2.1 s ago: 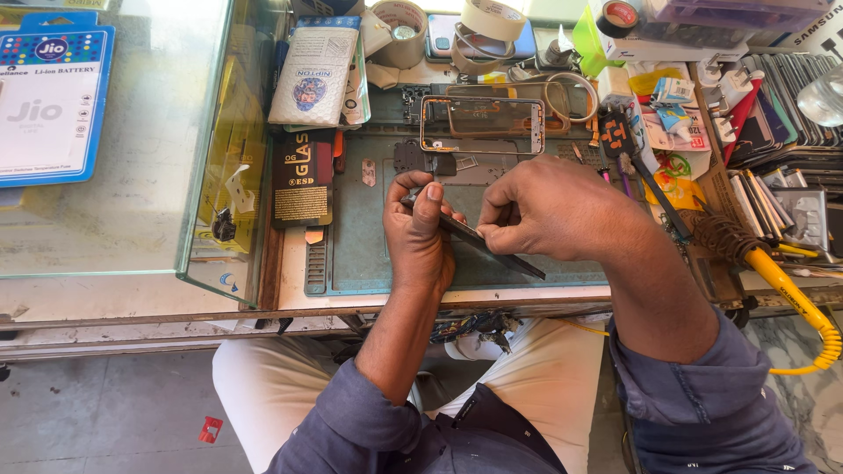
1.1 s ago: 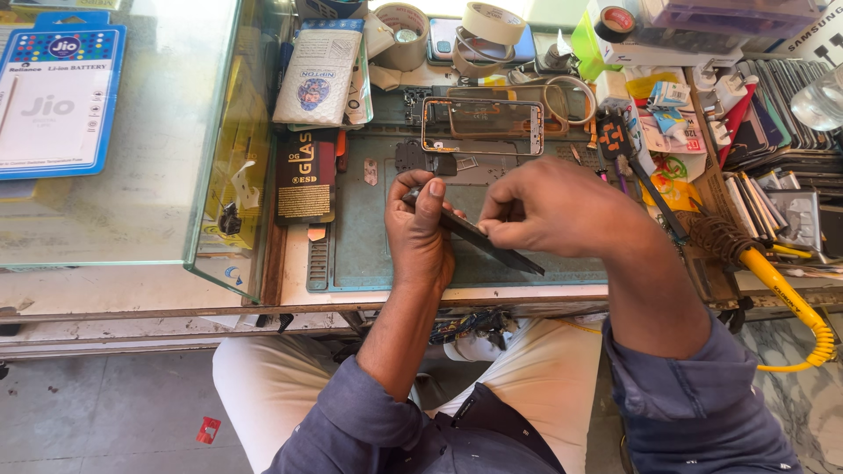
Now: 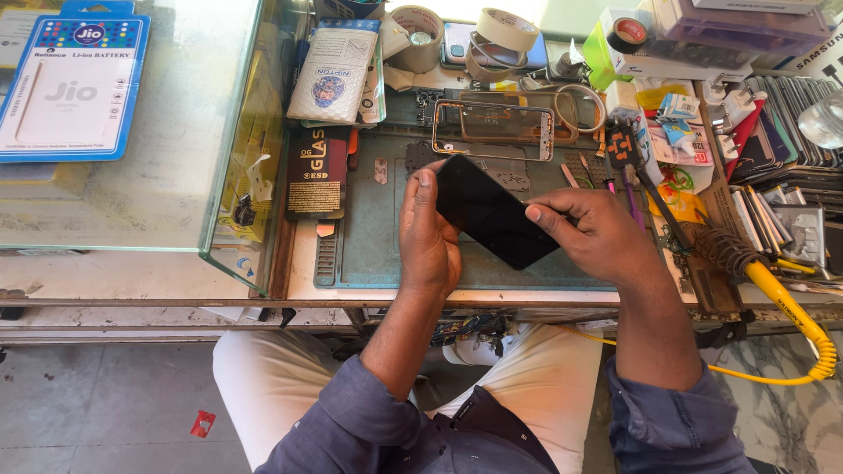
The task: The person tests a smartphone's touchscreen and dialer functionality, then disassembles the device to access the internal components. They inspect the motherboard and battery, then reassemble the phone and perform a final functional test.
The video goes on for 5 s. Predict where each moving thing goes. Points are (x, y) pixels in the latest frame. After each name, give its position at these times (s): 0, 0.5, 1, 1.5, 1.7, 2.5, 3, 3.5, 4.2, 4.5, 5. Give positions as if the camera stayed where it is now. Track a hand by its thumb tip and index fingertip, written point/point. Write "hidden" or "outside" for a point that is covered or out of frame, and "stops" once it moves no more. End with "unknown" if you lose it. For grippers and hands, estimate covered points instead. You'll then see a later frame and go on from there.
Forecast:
black smartphone with open back: (494, 212) (484, 231) stops
left hand: (420, 177)/(447, 165) (467, 197)/(440, 160) (472, 201)/(444, 166) (474, 204)/(447, 167) (476, 204)/(448, 167) (469, 198)/(444, 171) (468, 197)/(442, 171) stops
right hand: (533, 217)/(527, 212) (515, 255)/(508, 234) (511, 246)/(508, 235) (512, 248)/(508, 237) (512, 247)/(508, 236) (504, 240)/(506, 233) stops

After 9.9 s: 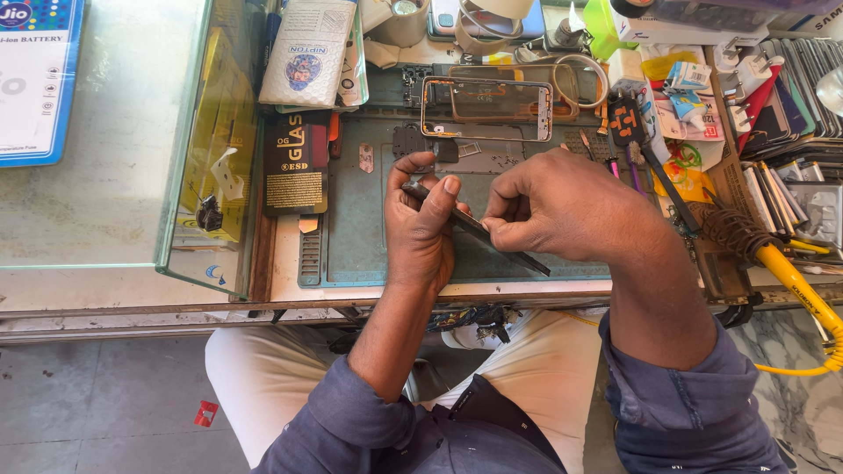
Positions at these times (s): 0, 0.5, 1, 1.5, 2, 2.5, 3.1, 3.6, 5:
black smartphone with open back: (474, 229) (473, 231) (476, 231) (474, 231) (470, 225) (473, 226) (502, 201) (520, 191) (519, 193)
left hand: (453, 182)/(426, 156) (451, 185)/(427, 157) (452, 186)/(430, 158) (400, 209)/(409, 121) (407, 186)/(424, 116) (410, 189)/(437, 122) (412, 168)/(453, 145) (478, 192)/(464, 141) (475, 190)/(462, 144)
right hand: (495, 238)/(500, 226) (494, 238)/(500, 226) (507, 270)/(493, 230) (503, 258)/(496, 242) (499, 256)/(490, 240) (475, 281)/(491, 218) (506, 251)/(531, 203) (516, 241)/(540, 197) (512, 242)/(535, 197)

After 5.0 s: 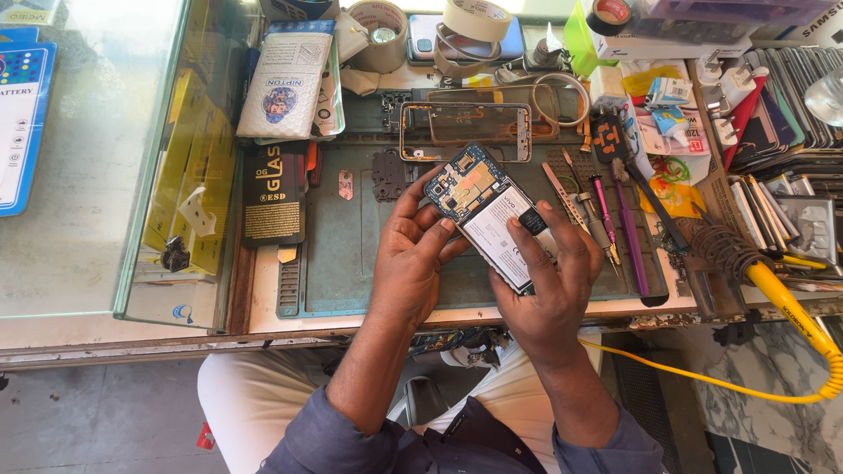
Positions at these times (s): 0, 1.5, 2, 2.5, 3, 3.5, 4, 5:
black smartphone with open back: (497, 219) (475, 252) (460, 267) (441, 257) stops
left hand: (452, 217)/(439, 171) (449, 239)/(446, 205) (387, 247)/(403, 168) (363, 209)/(411, 173) (358, 212)/(404, 169) (360, 217)/(405, 165) (361, 213)/(406, 165) (366, 215)/(408, 165)
right hand: (494, 266)/(511, 224) (549, 277)/(496, 250) (488, 315)/(474, 254) (449, 308)/(453, 252) (430, 227)/(432, 215) (429, 230)/(438, 220) (431, 226)/(442, 215) (435, 218)/(433, 210)

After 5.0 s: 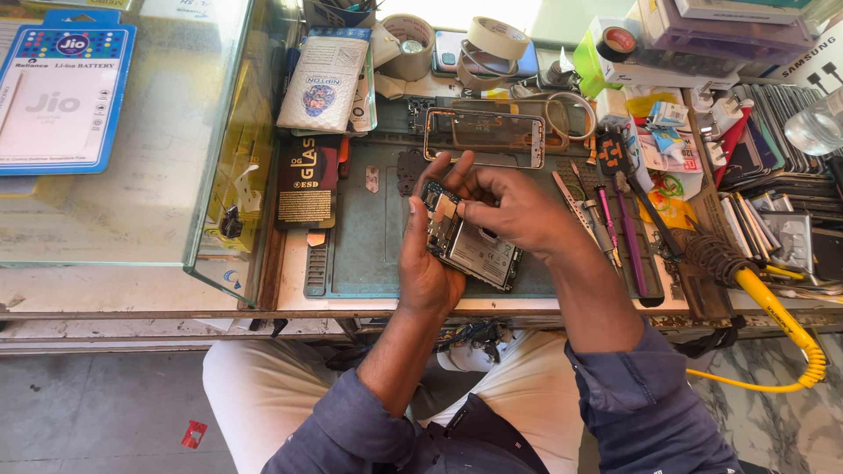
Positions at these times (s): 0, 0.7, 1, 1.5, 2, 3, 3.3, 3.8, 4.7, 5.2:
left hand: (408, 196)/(444, 156) (414, 204)/(439, 170) (452, 216)/(440, 182) (438, 198)/(423, 189) stops
right hand: (459, 211)/(455, 205) (492, 287)/(488, 231) (510, 285)/(494, 245) (499, 245)/(487, 237) (480, 238)/(479, 226) (482, 242)/(486, 233) stops

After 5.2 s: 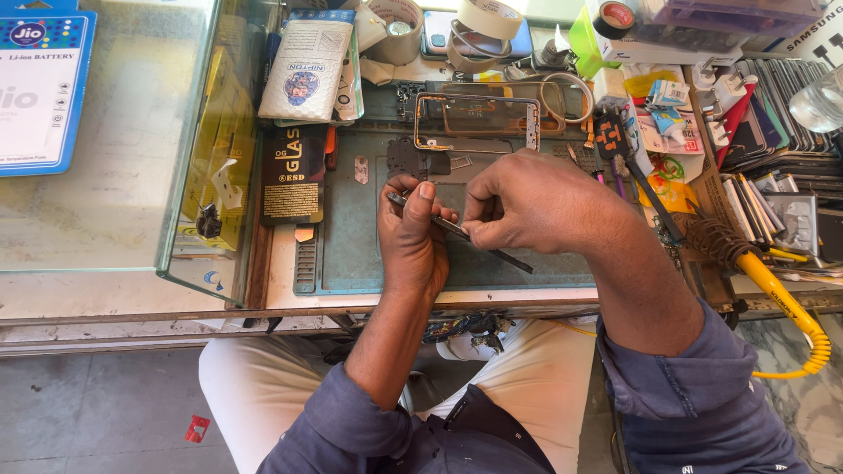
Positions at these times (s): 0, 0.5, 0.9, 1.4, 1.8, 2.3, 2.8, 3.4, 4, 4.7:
black smartphone with open back: (460, 233) (459, 232) (464, 230) (480, 211) (490, 205) (463, 232) (453, 225) (455, 224) (461, 224) (460, 229)
left hand: (427, 186)/(413, 180) (425, 185)/(412, 181) (427, 187)/(414, 178) (427, 186)/(429, 169) (404, 185)/(436, 170) (355, 195)/(459, 152) (369, 187)/(452, 162) (384, 181)/(458, 169) (384, 178)/(468, 169) (371, 187)/(450, 164)
right hand: (475, 237)/(482, 231) (473, 238)/(482, 230) (479, 265)/(477, 228) (508, 234)/(510, 213) (517, 230)/(523, 205) (475, 287)/(475, 258) (469, 279)/(458, 253) (450, 285)/(451, 240) (439, 278)/(443, 224) (467, 297)/(479, 230)

